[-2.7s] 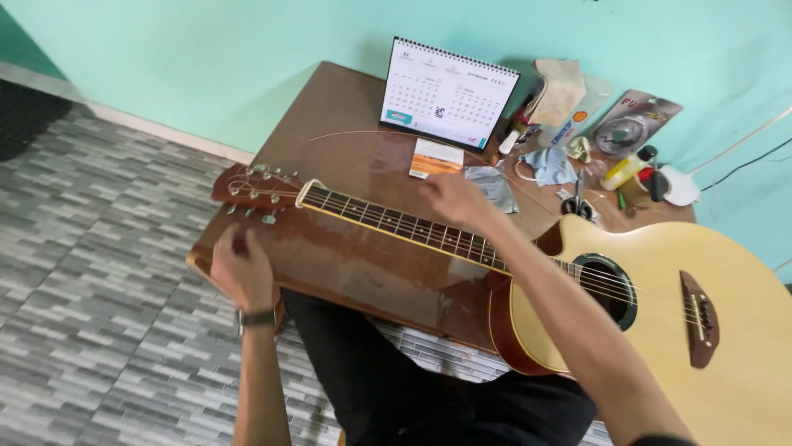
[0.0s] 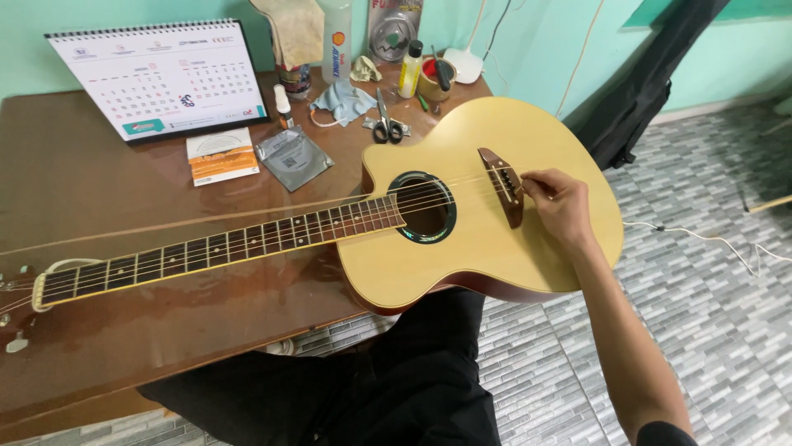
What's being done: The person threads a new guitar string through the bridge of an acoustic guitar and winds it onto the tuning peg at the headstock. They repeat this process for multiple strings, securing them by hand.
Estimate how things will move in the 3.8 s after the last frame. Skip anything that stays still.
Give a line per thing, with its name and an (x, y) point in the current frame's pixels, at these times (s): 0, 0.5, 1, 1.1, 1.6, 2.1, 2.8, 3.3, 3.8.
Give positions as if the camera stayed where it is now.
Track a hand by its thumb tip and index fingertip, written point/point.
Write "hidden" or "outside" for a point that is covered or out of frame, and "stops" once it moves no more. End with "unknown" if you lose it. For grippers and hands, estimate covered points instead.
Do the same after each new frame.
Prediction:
acoustic guitar: (391, 212) (391, 212) (391, 212) (391, 212) (382, 201) (384, 198) (383, 198) (386, 204) (391, 206)
bronze guitar string: (241, 214) (235, 214) (250, 220) (257, 198) (262, 203) (258, 212) (241, 172) (258, 199) (253, 204)
right hand: (526, 184)/(524, 176) (506, 192)/(508, 187) (503, 191)/(501, 186) (505, 192)/(500, 187) (500, 176)/(496, 172) (501, 179)/(495, 170) (457, 123)/(449, 117) (393, 120)/(388, 116) (398, 98)/(390, 95)

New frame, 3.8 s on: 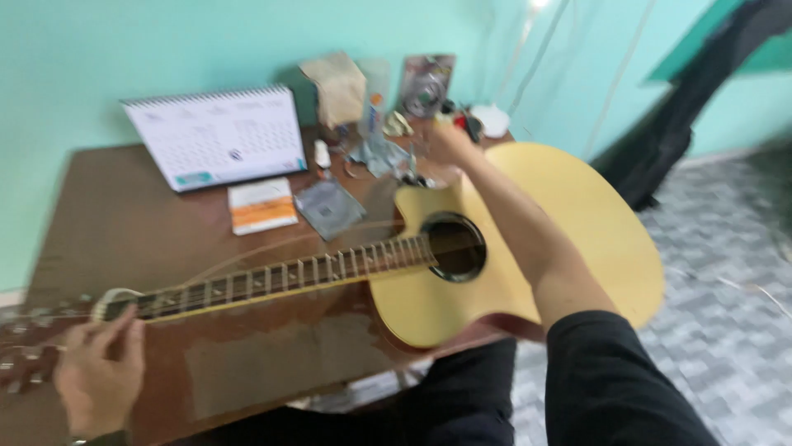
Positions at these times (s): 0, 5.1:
right hand: (434, 147)/(426, 144) (540, 226)/(545, 226)

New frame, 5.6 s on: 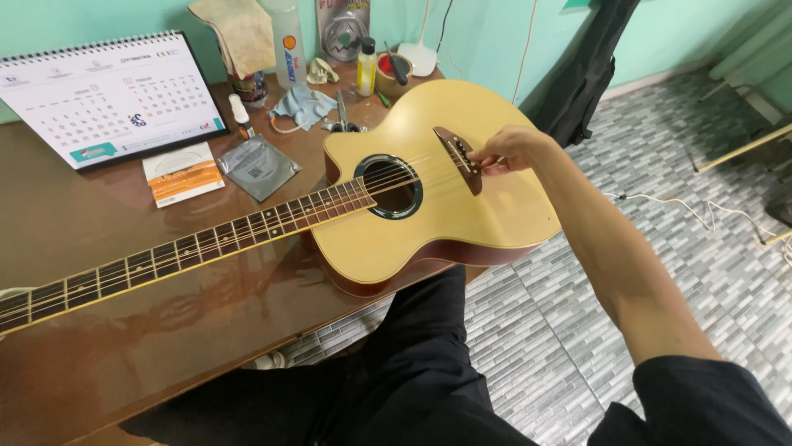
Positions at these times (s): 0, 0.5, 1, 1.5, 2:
bronze guitar string: hidden (223, 244) (290, 251) (338, 285) (338, 285)

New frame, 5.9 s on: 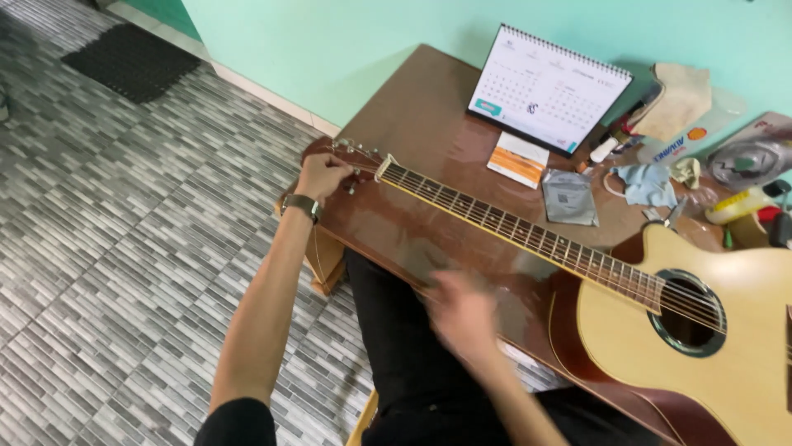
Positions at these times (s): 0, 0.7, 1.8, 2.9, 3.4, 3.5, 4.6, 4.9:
bronze guitar string: (423, 295) (465, 203) (484, 182) (483, 178) (486, 178) (486, 178) (500, 173) (495, 193)
left hand: (351, 168)/(350, 169) (274, 140)/(273, 141) (348, 173)/(350, 162) (349, 170)/(353, 161) (350, 171)/(354, 162) (350, 171)/(354, 161) (352, 168)/(351, 162) (343, 166)/(343, 165)
right hand: (448, 295)/(446, 273) (369, 159)/(366, 152) (387, 176)/(388, 176) (387, 181)/(387, 178) (387, 181)/(387, 179) (385, 180)/(385, 178) (385, 173)/(381, 171) (417, 168)/(414, 170)

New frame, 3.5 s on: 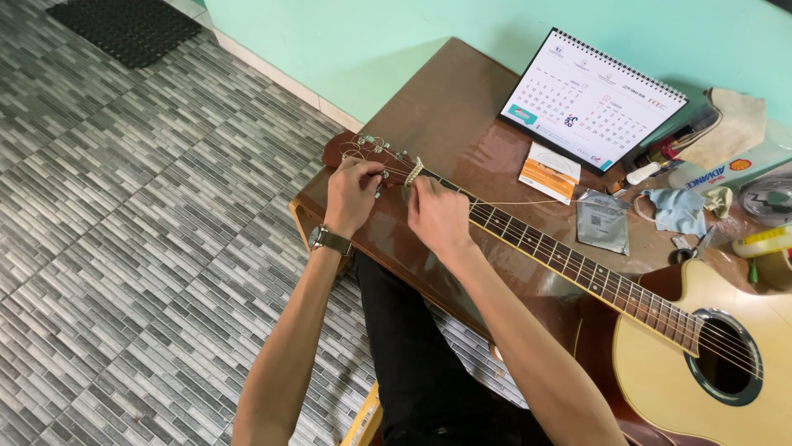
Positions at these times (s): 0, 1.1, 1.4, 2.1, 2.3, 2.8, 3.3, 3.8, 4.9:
bronze guitar string: (532, 203) (544, 198) (536, 218) (560, 213) (552, 236) stops
left hand: (378, 178)/(383, 168) (377, 173)/(376, 166) (367, 170)/(367, 168) (315, 168)/(319, 167) (322, 168)/(294, 169) (380, 170)/(376, 172) (369, 169)/(375, 165) (361, 176)/(368, 173) (362, 189)/(350, 176)
right hand: (416, 192)/(417, 190) (417, 185)/(413, 182) (453, 183)/(450, 185) (454, 195)/(455, 201) (433, 199)/(437, 203) (422, 193)/(420, 189) (429, 192)/(423, 191) (423, 201)/(420, 196) (425, 205)/(417, 196)

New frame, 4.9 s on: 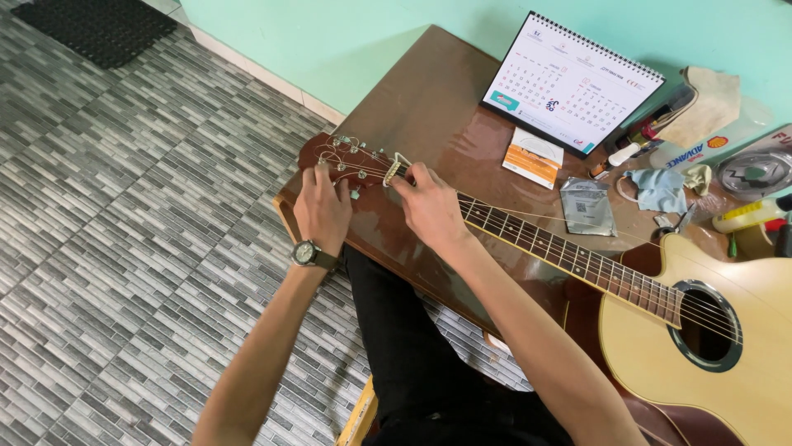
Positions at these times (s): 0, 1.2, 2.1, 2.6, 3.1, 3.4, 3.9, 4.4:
bronze guitar string: (535, 214) (533, 219) (524, 214) (515, 230) (517, 235) (509, 229) stops
left hand: (341, 180)/(329, 168) (352, 172)/(344, 175) (346, 170)/(336, 176) (312, 165)/(308, 170) (317, 166)/(311, 163) (329, 171)/(324, 169) (324, 177)/(318, 180) (326, 183)/(321, 187)
right hand: (405, 194)/(397, 185) (417, 182)/(412, 178) (384, 185)/(387, 185) (403, 188)/(398, 183) (408, 182)/(401, 181) (410, 187)/(402, 183) (413, 188)/(402, 184) (419, 200)/(410, 192)

